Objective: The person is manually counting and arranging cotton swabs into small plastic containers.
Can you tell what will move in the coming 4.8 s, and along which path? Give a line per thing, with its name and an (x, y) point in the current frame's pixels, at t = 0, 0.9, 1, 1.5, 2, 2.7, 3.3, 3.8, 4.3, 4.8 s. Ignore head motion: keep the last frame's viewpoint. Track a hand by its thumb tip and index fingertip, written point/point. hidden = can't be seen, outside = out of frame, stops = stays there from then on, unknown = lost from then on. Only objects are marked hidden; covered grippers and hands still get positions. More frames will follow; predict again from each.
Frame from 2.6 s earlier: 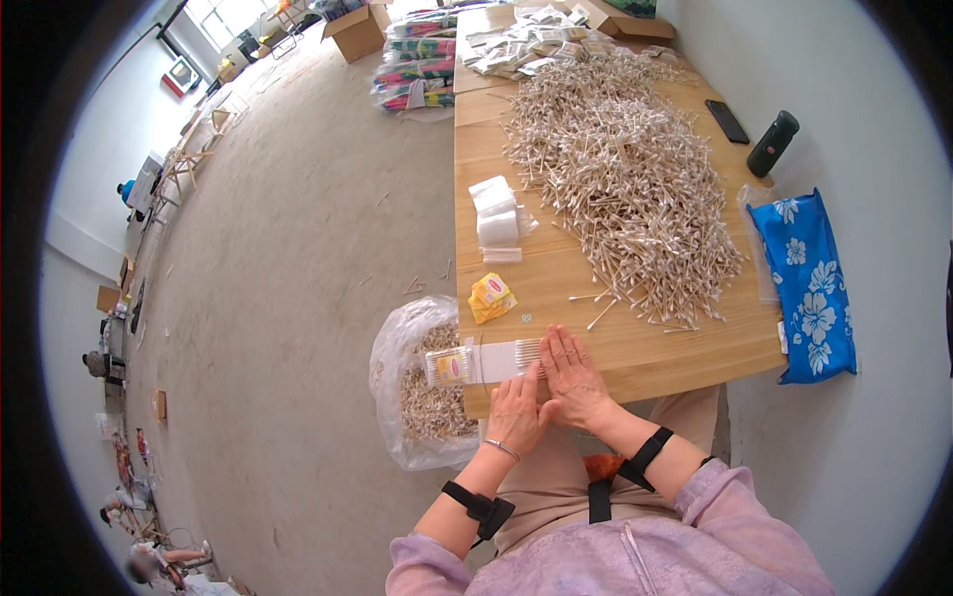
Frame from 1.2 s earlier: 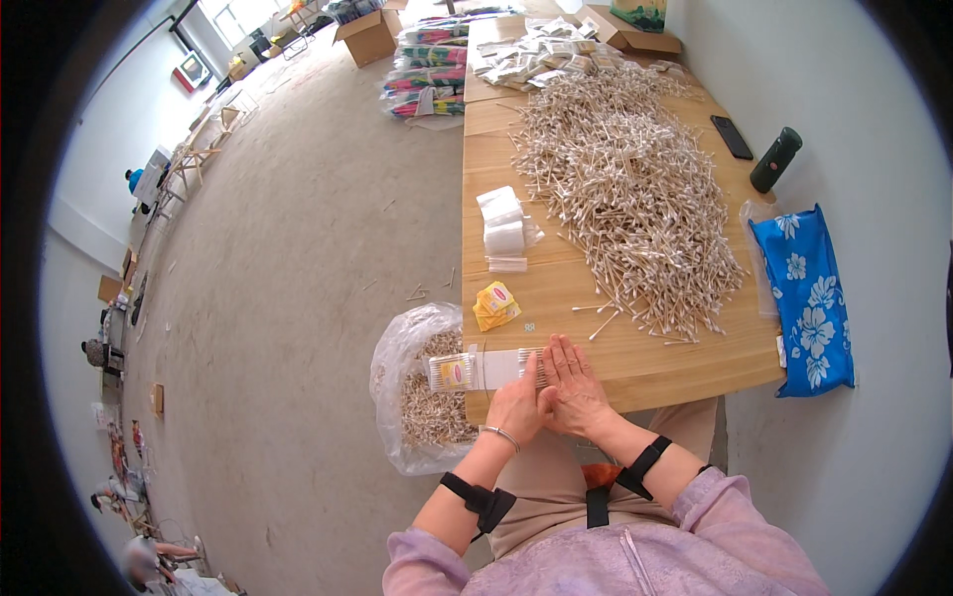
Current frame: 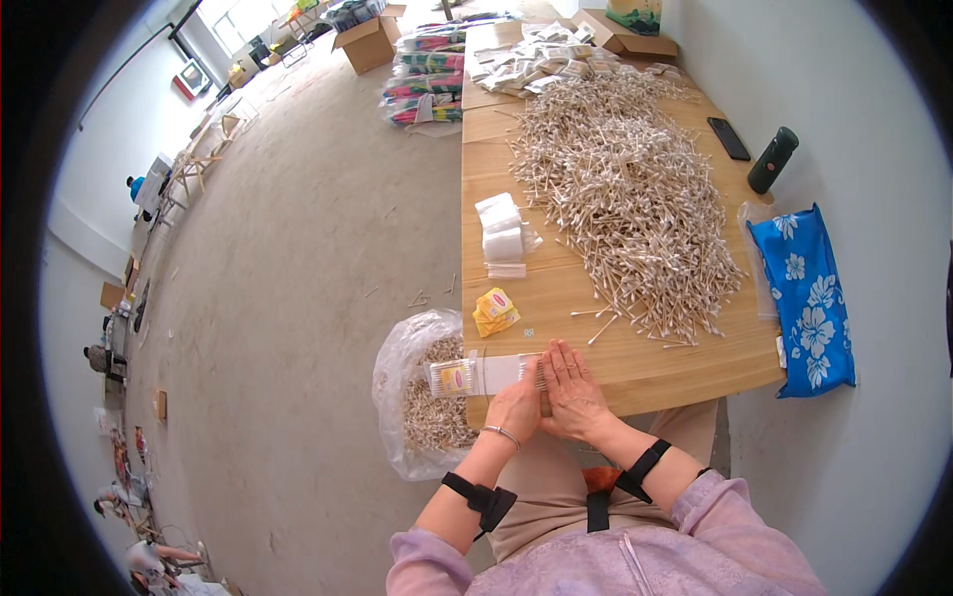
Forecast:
left hand: (536, 395)/(530, 353) (503, 379)/(494, 357) (500, 377)/(491, 355) (498, 364)/(498, 344) (520, 406)/(521, 390) (552, 427)/(534, 386) (553, 423)/(531, 380) (557, 420)/(531, 379) (554, 417)/(532, 374) (555, 410)/(530, 370)

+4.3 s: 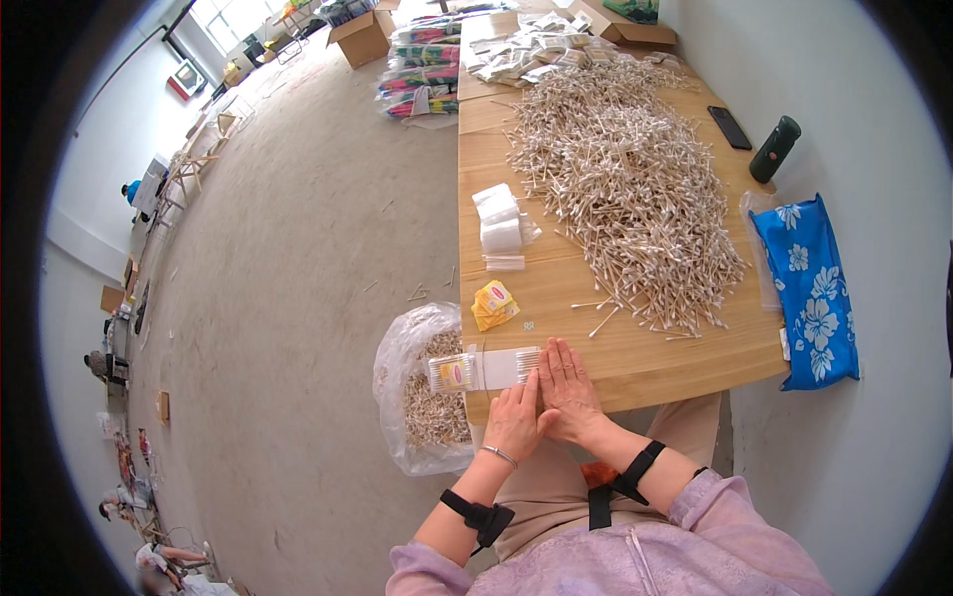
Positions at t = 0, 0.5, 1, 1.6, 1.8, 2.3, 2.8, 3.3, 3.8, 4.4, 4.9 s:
row of cotton swabs: (530, 364) (531, 363) (532, 362) (530, 364) (536, 365) (529, 367) (516, 372) (504, 372) (499, 372) (496, 372) (489, 373)
left hand: (556, 411)/(532, 368) (556, 404)/(531, 364) (552, 397)/(528, 358) (535, 393)/(527, 353) (535, 389)/(524, 350) (528, 383)/(520, 353) (492, 369)/(490, 347) (477, 364)/(479, 343) (470, 358)/(476, 339) (466, 357)/(461, 338) (426, 360)/(436, 364)

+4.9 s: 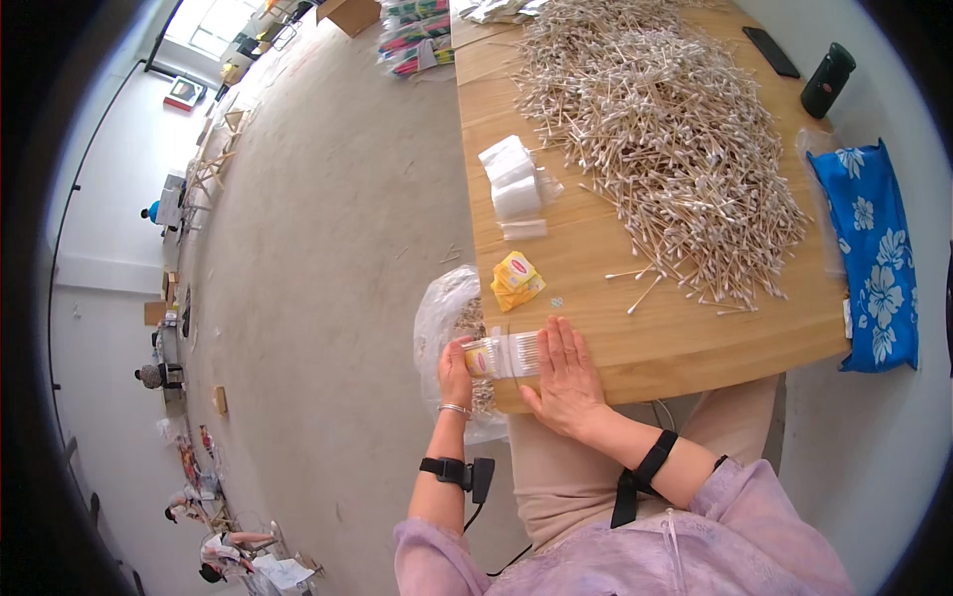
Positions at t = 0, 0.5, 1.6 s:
right hand: (523, 390)/(545, 330) (514, 392)/(533, 330) (503, 392)/(521, 334)

